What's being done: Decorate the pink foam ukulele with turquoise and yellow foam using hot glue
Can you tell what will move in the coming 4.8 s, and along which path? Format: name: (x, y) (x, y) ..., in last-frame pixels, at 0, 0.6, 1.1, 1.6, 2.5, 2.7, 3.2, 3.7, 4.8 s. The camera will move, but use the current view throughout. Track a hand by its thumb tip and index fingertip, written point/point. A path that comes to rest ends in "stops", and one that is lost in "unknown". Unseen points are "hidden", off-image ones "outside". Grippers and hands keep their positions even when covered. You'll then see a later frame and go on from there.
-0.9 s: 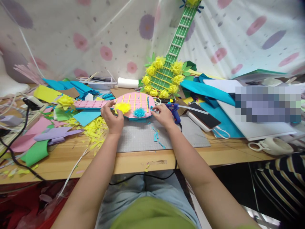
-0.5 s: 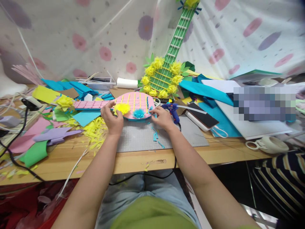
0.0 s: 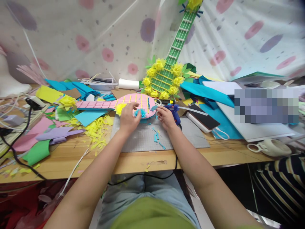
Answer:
left hand: (139, 112)/(139, 106) (150, 111)/(147, 103) (152, 112)/(147, 105) (151, 112)/(147, 106) (147, 109)/(143, 102) (146, 107)/(142, 101) (142, 102)/(138, 96) (149, 107)/(143, 101) (153, 110)/(153, 103)
right hand: (156, 109)/(156, 108) (154, 110)/(153, 106) (152, 110)/(154, 109) (152, 110)/(154, 109) (155, 109)/(158, 107) (158, 106)/(159, 106) (152, 113)/(150, 108) (158, 109)/(154, 107) (154, 107)/(156, 104)

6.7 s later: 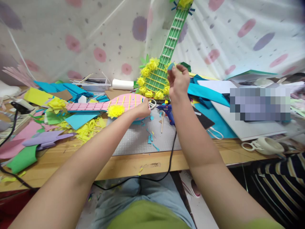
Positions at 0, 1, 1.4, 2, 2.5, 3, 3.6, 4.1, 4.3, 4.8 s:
blue hot glue gun: (168, 110) (168, 110) (168, 110) (168, 110) (168, 110) (168, 110) (168, 110) (168, 110) (168, 108) (162, 111)
small turquoise foam petal: (171, 67) (142, 109) (143, 109) (138, 106) (133, 105) (131, 102) (132, 104) (135, 106) (134, 108) (138, 110)
left hand: (149, 113)/(150, 102) (144, 113)/(138, 105) (144, 112)/(137, 104) (137, 109)/(132, 100) (133, 107)/(128, 100) (131, 104)/(126, 98) (132, 106)/(127, 99) (135, 109)/(128, 101) (134, 111)/(128, 102) (136, 111)/(132, 102)
right hand: (174, 67)/(175, 67) (143, 107)/(147, 105) (143, 107)/(148, 105) (147, 109)/(147, 107) (150, 106)/(148, 105) (157, 102)/(157, 105) (157, 109)/(156, 113) (163, 115)/(168, 116) (163, 111)/(166, 113) (154, 115)/(157, 119)

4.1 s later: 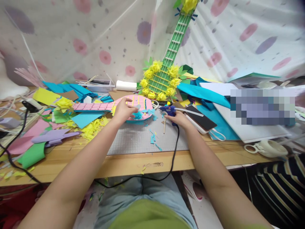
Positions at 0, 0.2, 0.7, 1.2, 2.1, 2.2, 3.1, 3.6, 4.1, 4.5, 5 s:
blue hot glue gun: (170, 111) (171, 109) (165, 112) (164, 112) (170, 108) (174, 105) (171, 110) stops
small turquoise foam petal: (139, 107) (137, 108) (141, 110) (141, 110) (143, 111) (141, 110) hidden hidden (140, 104) (140, 106) (150, 107)
left hand: (138, 110)/(132, 102) (138, 112)/(132, 103) (140, 112)/(135, 102) (140, 111)/(136, 102) (141, 112)/(137, 102) (140, 113)/(135, 101) (130, 122)/(121, 108) (132, 105)/(122, 96) (139, 105)/(131, 99) (139, 105)/(130, 101) (136, 104)/(133, 99)
right hand: (165, 116)/(170, 117) (165, 112)/(169, 114) (157, 116)/(159, 119) (157, 116)/(160, 120) (163, 111)/(163, 116) (168, 108)/(169, 113) (166, 113)/(169, 114) (165, 118)/(173, 120) (140, 106)/(141, 108) (140, 106)/(143, 108) (150, 106)/(152, 106)

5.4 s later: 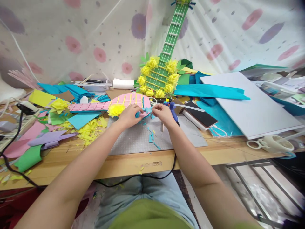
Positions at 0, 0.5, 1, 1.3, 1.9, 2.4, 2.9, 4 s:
small turquoise foam petal: (148, 110) (141, 111) (139, 113) (137, 113) (135, 115) (135, 115) (136, 115) hidden
left hand: (142, 116)/(143, 114) (136, 116)/(137, 116) (135, 118)/(136, 119) (135, 119)/(136, 120) (135, 119)/(136, 120) (134, 119)/(136, 120) (134, 119)/(136, 120) (114, 112)/(114, 107)
right hand: (153, 111)/(152, 110) (145, 110)/(143, 111) (143, 111)/(140, 111) (140, 110)/(137, 111) (139, 112)/(136, 113) (136, 113)/(135, 114) (141, 114)/(134, 110) (147, 109)/(143, 104)

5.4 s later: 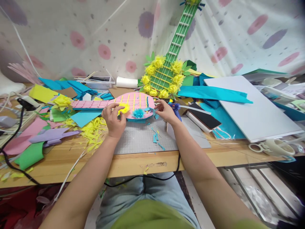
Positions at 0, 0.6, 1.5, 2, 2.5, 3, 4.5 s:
blue hot glue gun: (175, 108) (175, 108) (175, 108) (176, 103) (154, 112) (154, 112) (173, 109)
small turquoise foam petal: (154, 111) (146, 113) (125, 109) (129, 111) (130, 112) (131, 112) (120, 108)
left hand: (121, 113)/(123, 108) (146, 118)/(146, 110) (125, 108)/(121, 108) (128, 111)/(126, 111) (130, 112)/(128, 112) (131, 113)/(129, 112) (118, 109)/(117, 108)
right hand: (156, 112)/(154, 103) (148, 113)/(148, 103) (176, 115)/(186, 117) (169, 105)/(169, 108) (148, 116)/(152, 121) (148, 116)/(151, 120) (168, 112)/(175, 112)

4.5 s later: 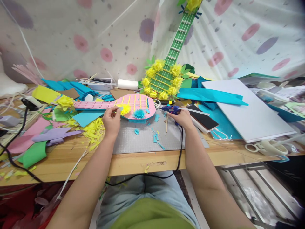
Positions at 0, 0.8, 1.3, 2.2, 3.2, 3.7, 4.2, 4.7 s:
small turquoise foam petal: (121, 109) hidden hidden (147, 108) (153, 109) (153, 109) (157, 116) (152, 116)
left hand: (119, 109)/(119, 108) (130, 114)/(123, 110) (130, 114)/(126, 110) (149, 105)/(145, 105) (153, 109)/(147, 105) (153, 108)/(145, 107) (145, 111)/(146, 107) (144, 112)/(145, 113)
right hand: (168, 113)/(174, 113) (144, 119)/(147, 112) (159, 107)/(159, 105) (152, 113)/(153, 113) (155, 109)/(156, 112) (154, 111)/(155, 111) (156, 113)/(158, 113) (153, 116)/(155, 116)

